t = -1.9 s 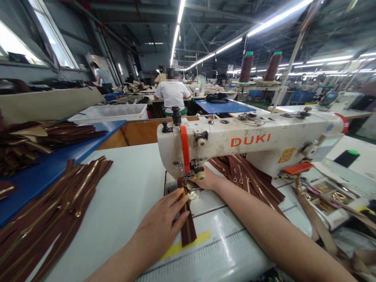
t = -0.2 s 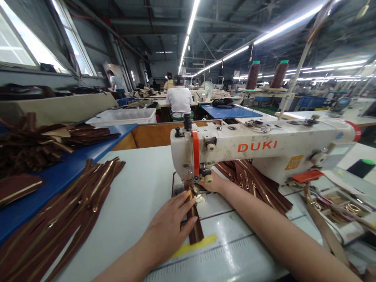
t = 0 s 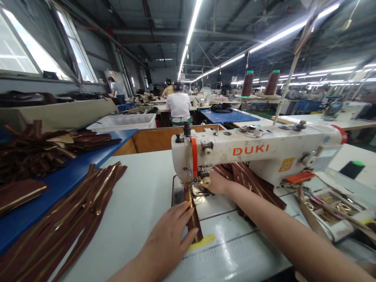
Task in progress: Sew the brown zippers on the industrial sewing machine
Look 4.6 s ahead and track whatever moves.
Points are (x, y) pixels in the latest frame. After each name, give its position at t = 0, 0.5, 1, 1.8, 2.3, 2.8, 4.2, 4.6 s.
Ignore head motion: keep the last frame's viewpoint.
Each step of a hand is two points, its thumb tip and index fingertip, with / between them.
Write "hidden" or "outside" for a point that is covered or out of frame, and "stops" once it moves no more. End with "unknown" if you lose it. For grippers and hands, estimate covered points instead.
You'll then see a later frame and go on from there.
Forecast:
left hand: (194, 229)/(194, 210) (193, 251)/(203, 241) (194, 254)/(204, 247) (192, 251)/(207, 243) (191, 251)/(204, 243) (190, 253)/(204, 241) (188, 243)/(200, 230) (188, 245)/(196, 226)
right hand: (199, 183)/(199, 186) (208, 240)/(201, 244) (204, 243)/(201, 250) (209, 252)/(204, 254) (197, 211)/(197, 213) (197, 216)/(199, 219) (202, 229)/(201, 230) (202, 232)/(201, 231)

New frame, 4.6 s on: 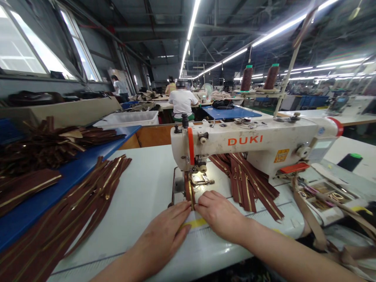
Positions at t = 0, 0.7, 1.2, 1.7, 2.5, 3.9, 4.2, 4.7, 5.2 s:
brown zipper with gold teeth: (188, 185) (187, 176) (188, 175) (188, 176) (171, 184) (145, 224) (134, 230) stops
left hand: (186, 225)/(193, 210) (187, 200)/(190, 191) (186, 190)/(190, 184) (186, 189)/(190, 183) (169, 198)/(184, 195) (166, 223)/(178, 209) (180, 206)/(189, 206) (183, 203)/(188, 207) (179, 204)/(188, 204)
right hand: (199, 215)/(198, 215) (196, 194)/(195, 194) (195, 192)/(195, 193) (196, 190)/(197, 194) (198, 198)/(197, 203) (183, 193)/(185, 198) (188, 191)/(187, 196) (195, 198)/(192, 200) (196, 195)/(195, 199)

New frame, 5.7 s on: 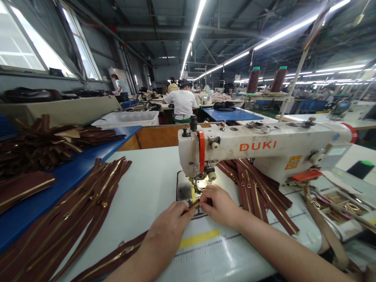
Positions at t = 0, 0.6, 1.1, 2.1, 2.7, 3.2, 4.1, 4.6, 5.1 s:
brown zipper with gold teeth: (134, 245) (153, 255) (179, 266) (200, 271) (198, 256) (196, 250) (198, 240) (199, 231) (199, 231)
left hand: (185, 219)/(198, 212) (190, 220)/(198, 218) (197, 226)/(205, 232) (196, 241)/(203, 237) (196, 221)/(202, 215) (193, 223)/(199, 216) (194, 205)/(200, 199) stops
right hand: (204, 204)/(203, 208) (202, 200)/(200, 205) (199, 200)/(199, 205) (199, 201)/(198, 205) (199, 200)/(198, 203) (202, 195)/(200, 199) (200, 210)/(200, 213) stops

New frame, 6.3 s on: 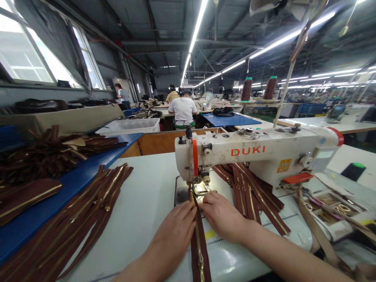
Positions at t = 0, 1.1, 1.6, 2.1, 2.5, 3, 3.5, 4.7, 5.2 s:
brown zipper with gold teeth: (199, 241) (201, 243) (200, 248) (200, 249) (200, 249) (200, 247) (199, 241) (195, 221) (179, 235)
left hand: (193, 223)/(200, 213) (205, 258)/(213, 253) (194, 236)/(206, 230) (194, 232)/(205, 229) (195, 231)/(205, 227) (194, 233)/(204, 226) (194, 227)/(203, 222) (193, 210)/(197, 203) (178, 274)/(183, 241)
right hand: (204, 213)/(202, 215) (205, 237)/(204, 239) (206, 243)/(202, 237) (210, 239)/(205, 236) (207, 244)/(205, 239) (207, 243)/(205, 239) (206, 237)/(204, 233) (202, 204)/(200, 205) (202, 205)/(198, 208)

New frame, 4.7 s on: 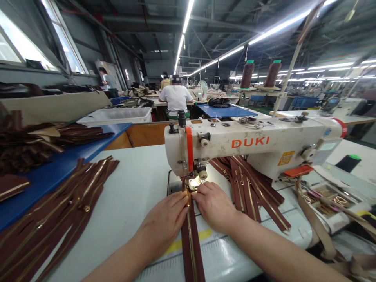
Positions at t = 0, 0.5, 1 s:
brown zipper with gold teeth: (189, 219) (171, 237) (149, 268)
left hand: (187, 208)/(192, 199) (170, 281)/(175, 244) outside/(148, 281)
right hand: (197, 200)/(195, 201) (198, 201)/(192, 204) (183, 239)/(168, 242)

